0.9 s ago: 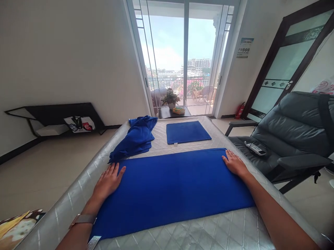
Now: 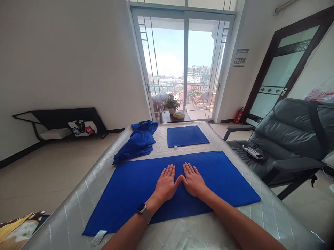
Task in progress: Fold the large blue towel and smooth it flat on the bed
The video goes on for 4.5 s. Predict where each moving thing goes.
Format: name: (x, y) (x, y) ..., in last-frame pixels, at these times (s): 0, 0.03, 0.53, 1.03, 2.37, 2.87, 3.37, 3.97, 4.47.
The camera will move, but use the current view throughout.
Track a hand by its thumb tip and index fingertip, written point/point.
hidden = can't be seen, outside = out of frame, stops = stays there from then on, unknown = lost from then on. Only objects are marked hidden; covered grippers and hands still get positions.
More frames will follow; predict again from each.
left hand: (180, 177)/(175, 166) (178, 178)/(173, 167) (118, 199)/(118, 185) (134, 197)/(130, 182) unknown
right hand: (182, 175)/(184, 165) (183, 174)/(186, 164) (225, 171)/(227, 163) (210, 176)/(209, 165) (236, 193)/(237, 179) (238, 195)/(239, 181) (225, 182)/(223, 175) (179, 163)/(180, 156) (216, 157)/(220, 152)

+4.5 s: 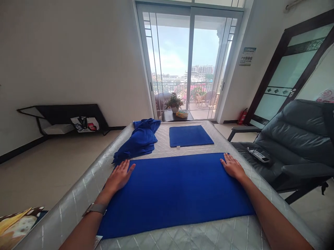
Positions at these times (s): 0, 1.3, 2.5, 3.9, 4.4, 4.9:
left hand: (134, 167)/(129, 161) (181, 172)/(177, 162) (123, 181)/(114, 173) (126, 209)/(123, 189) (113, 224)/(115, 200) unknown
right hand: (221, 160)/(225, 154) (179, 170)/(181, 161) (228, 167)/(231, 159) (219, 190)/(219, 176) (219, 205)/(218, 185) (242, 174)/(239, 167)

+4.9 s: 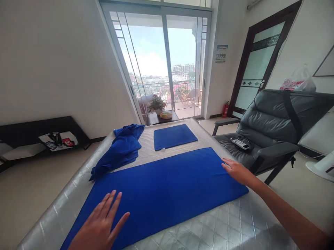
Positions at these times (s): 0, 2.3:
large blue towel: (164, 193) (175, 189)
right hand: (222, 165)/(220, 159) (209, 140)/(209, 142)

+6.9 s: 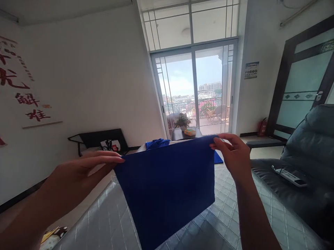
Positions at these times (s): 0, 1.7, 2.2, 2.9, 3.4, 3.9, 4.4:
large blue towel: (170, 187) (177, 222) (174, 213) (168, 195) (177, 207) (176, 210) (175, 216)
right hand: (215, 139)/(218, 136) outside unknown

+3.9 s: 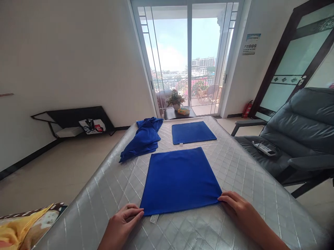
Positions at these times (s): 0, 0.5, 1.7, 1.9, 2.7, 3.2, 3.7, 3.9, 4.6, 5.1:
left hand: (145, 211)/(145, 212) (140, 218)/(140, 219) (171, 199)/(172, 194) (205, 200)/(204, 183) (162, 219)/(154, 196) (161, 217)/(153, 194) (218, 182)/(212, 167) (215, 183)/(209, 167) (160, 195)/(153, 179) (157, 196)/(148, 181)
right hand: (224, 203)/(217, 201) (224, 210)/(218, 208) (207, 200)/(205, 183) (206, 202)/(205, 183) (207, 202)/(208, 184) (196, 176)/(200, 164) (203, 181)/(200, 168) (203, 181)/(199, 168) (199, 176)/(202, 164) (197, 167)/(200, 158)

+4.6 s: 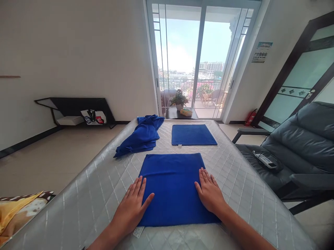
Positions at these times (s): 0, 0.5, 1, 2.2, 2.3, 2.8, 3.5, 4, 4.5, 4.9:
left hand: (152, 197)/(146, 179) (148, 199)/(141, 181) (172, 184)/(168, 169) (157, 174)/(147, 164) (157, 174)/(147, 164) (155, 173)/(145, 164) (196, 164)/(191, 155) (167, 164)/(162, 156) (157, 163)/(150, 155) (157, 163)/(150, 155)
right hand: (196, 182)/(199, 170) (194, 172)/(198, 162) (193, 168)/(198, 159) (194, 169)/(198, 159) (194, 167)/(198, 158) (192, 163)/(195, 155) (192, 163)/(196, 155) unknown

